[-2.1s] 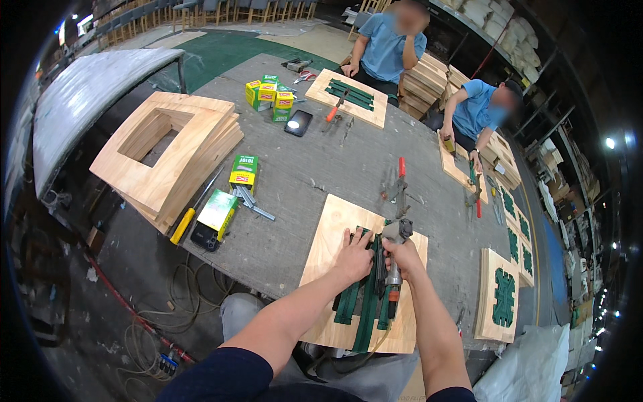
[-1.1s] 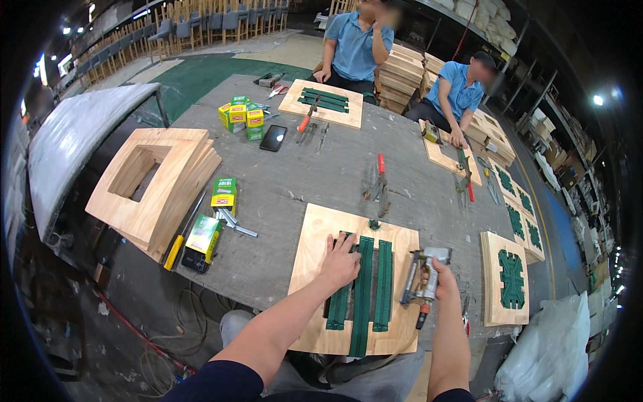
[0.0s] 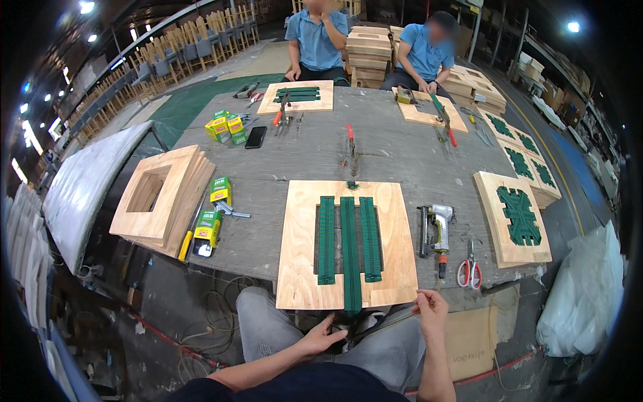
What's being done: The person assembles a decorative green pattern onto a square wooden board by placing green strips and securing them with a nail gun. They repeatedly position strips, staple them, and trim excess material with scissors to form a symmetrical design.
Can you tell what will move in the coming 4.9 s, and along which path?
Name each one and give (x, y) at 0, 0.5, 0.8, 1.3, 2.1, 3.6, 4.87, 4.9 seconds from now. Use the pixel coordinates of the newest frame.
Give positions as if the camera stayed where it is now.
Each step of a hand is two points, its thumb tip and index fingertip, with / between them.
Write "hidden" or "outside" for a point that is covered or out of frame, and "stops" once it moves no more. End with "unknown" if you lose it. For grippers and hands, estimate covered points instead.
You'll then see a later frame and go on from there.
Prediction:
pneumatic staple gun: (437, 231) (437, 231) (437, 231) (437, 231) (437, 231) (437, 231) (446, 239) (444, 242)
long green webbing strap: (352, 266) (353, 281) (350, 287) (350, 265) stops
left hand: (347, 327)/(342, 313) (359, 328)/(355, 339) (351, 351)/(339, 359) (335, 314)/(352, 284) (340, 306)/(361, 286) (359, 313)/(359, 312) (359, 309)/(358, 294) (358, 308)/(356, 293)
right hand: (420, 294)/(417, 291) (387, 295)/(376, 297) (354, 270)/(339, 276) (349, 293)/(344, 298) (350, 311)/(346, 320) (355, 315)/(354, 317) (441, 230)/(447, 227) (440, 229)/(446, 227)

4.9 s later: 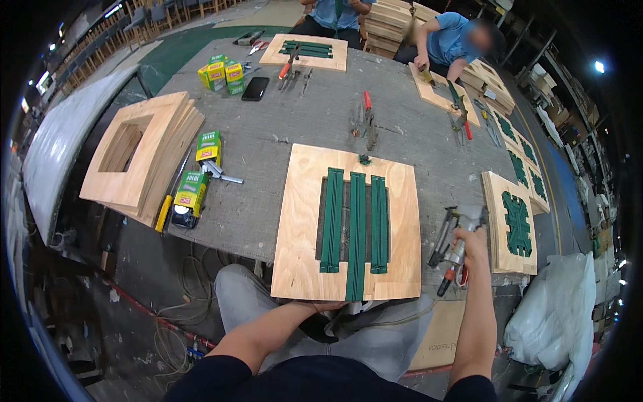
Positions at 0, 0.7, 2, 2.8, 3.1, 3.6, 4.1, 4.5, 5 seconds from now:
pneumatic staple gun: (455, 241) (379, 304) (361, 311) (393, 326) (390, 316) (373, 309) (364, 309) (358, 312) (427, 317)
long green webbing strap: (357, 246) (367, 248) (368, 242) (353, 264) (354, 254) (355, 256) (356, 256) (357, 254) (361, 262)
left hand: (357, 296)/(356, 279) (364, 299)/(363, 283) (366, 300)/(364, 286) (361, 251)/(362, 257) (366, 236)/(369, 245) (370, 238)/(373, 249) (370, 237)/(374, 248) (369, 234)/(373, 246) (367, 269)/(353, 271)
right hand: (455, 227)/(460, 226) (374, 287)/(378, 282) (360, 295)/(366, 290) (386, 296)/(392, 295) (382, 285)/(383, 285) (370, 283)/(375, 281) (364, 285)/(371, 282) (354, 287)/(362, 283) (432, 280)/(427, 281)

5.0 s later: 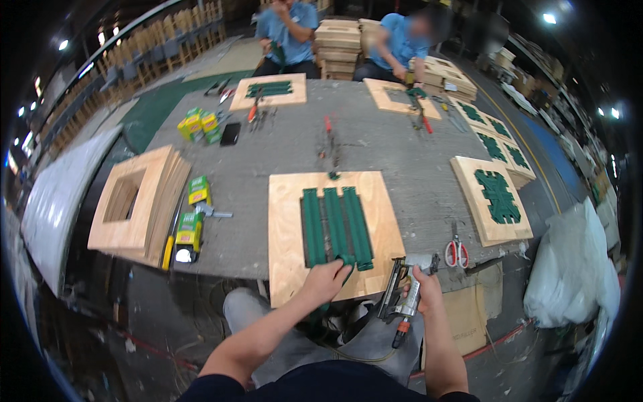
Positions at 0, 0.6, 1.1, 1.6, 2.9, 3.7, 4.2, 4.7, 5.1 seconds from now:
pneumatic staple gun: (408, 289) (415, 229) (425, 224) stops
red and white scissors: (456, 248) (456, 248) (455, 245) (434, 263) (418, 252) (458, 236) stops
long green webbing strap: (344, 263) (337, 268) (346, 266) (325, 273) (307, 283) (315, 247) (314, 253) (316, 250) (316, 255)
red-handled toggle clamp: (331, 143) (331, 143) (331, 143) (331, 143) (331, 143) (331, 143) (331, 143) (336, 143) (328, 124)
left hand: (350, 268)/(339, 273) (342, 281)/(331, 286) (352, 280)/(342, 282) (328, 243)/(333, 253) (311, 286)/(315, 284) (317, 198)/(316, 190) (313, 225)/(318, 199) (316, 228)/(320, 200) (313, 223)/(317, 200)
right hand: (415, 264)/(412, 267) (411, 212)/(414, 223) (452, 260)/(461, 238) (427, 265)/(431, 242) (410, 249)/(418, 236) (432, 223)/(440, 220) (353, 144)/(355, 141) (320, 110)/(326, 115) (332, 93)/(329, 101)

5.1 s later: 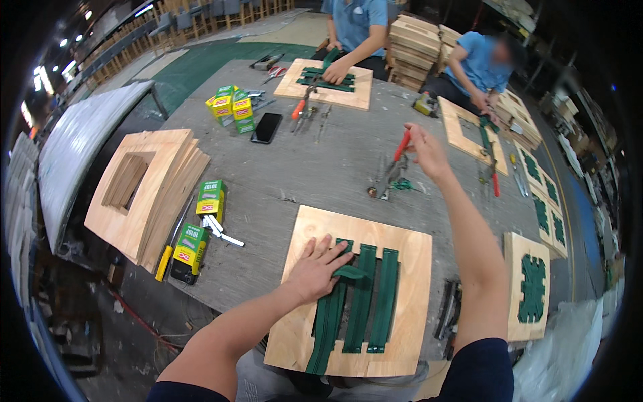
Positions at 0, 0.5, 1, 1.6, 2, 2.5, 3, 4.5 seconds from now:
square wooden board with green strips: (355, 293) (355, 293) (326, 299) (363, 319) (363, 295) (351, 285) (359, 286) (362, 293)
long green webbing strap: (330, 317) (332, 308) (289, 389) (289, 382) (278, 358) (281, 349) (279, 341) (304, 290)
left hand: (338, 278)/(351, 253) (341, 263)/(349, 243) outside/(315, 390) (299, 379)/(307, 379) (291, 361)/(296, 346) (289, 362)/(271, 330) (282, 343)/(268, 312) (298, 292)/(310, 264)
right hand: (412, 124)/(403, 131) (415, 360)/(424, 356) (371, 363)/(365, 349) (374, 396)/(372, 371) (326, 362)/(312, 353) (380, 344)/(372, 349) (372, 350)/(365, 355) (399, 114)/(407, 112)

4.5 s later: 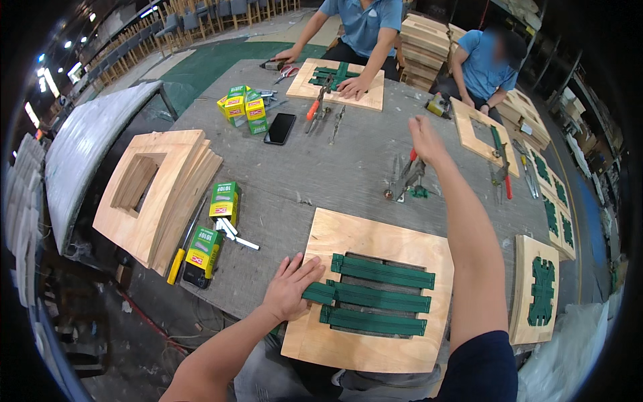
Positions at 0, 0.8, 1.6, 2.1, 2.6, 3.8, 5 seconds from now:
long green webbing strap: (318, 293) (325, 294) (317, 284) (317, 279) (279, 379) (353, 330) (357, 296)
red-handled toggle clamp: (408, 173) (422, 180) (398, 181) stops
left hand: (311, 295)/(323, 266) (314, 299)/(330, 268) (301, 287)/(317, 261) (305, 283)/(319, 258) (282, 365)/(299, 342) (358, 299)/(353, 293) (360, 260)/(360, 252)
right hand: (410, 116)/(417, 113) (424, 136)/(429, 133) (385, 345)/(398, 331) (397, 331)/(411, 318) (369, 354)/(373, 335) (364, 361)/(369, 351) (351, 333)/(347, 321)

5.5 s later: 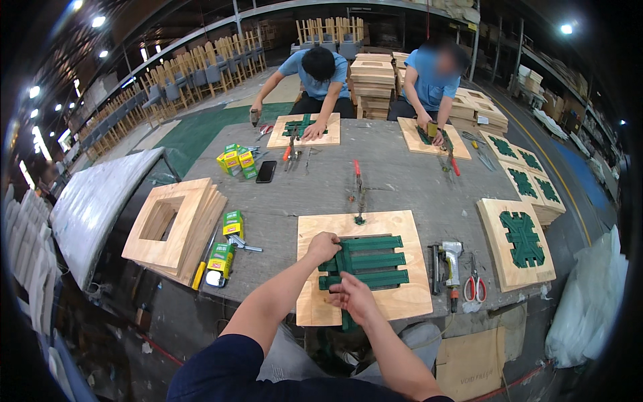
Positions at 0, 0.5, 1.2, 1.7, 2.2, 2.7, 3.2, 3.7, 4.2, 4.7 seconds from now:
long green webbing strap: (344, 269) (347, 293) (342, 259) (342, 260) (343, 270) (348, 276) (346, 276) (352, 279) (349, 276) (342, 280)
left hand: (341, 248)/(338, 242) (348, 237)/(346, 237) (339, 226)/(341, 217) (341, 231)/(338, 231) (338, 232)/(336, 231) (341, 231)/(337, 226) (338, 235)/(338, 235) (320, 234)/(322, 224) (332, 247)/(336, 235) (335, 249)/(334, 236)
right hand: (344, 278)/(340, 274) (366, 238)/(349, 242) (332, 293)/(331, 287) (331, 296)/(331, 292) (342, 275)/(341, 274) (348, 234)/(348, 229) (344, 235)/(344, 232) (347, 233)/(350, 231) (344, 232)/(347, 231) (357, 225)/(356, 224)

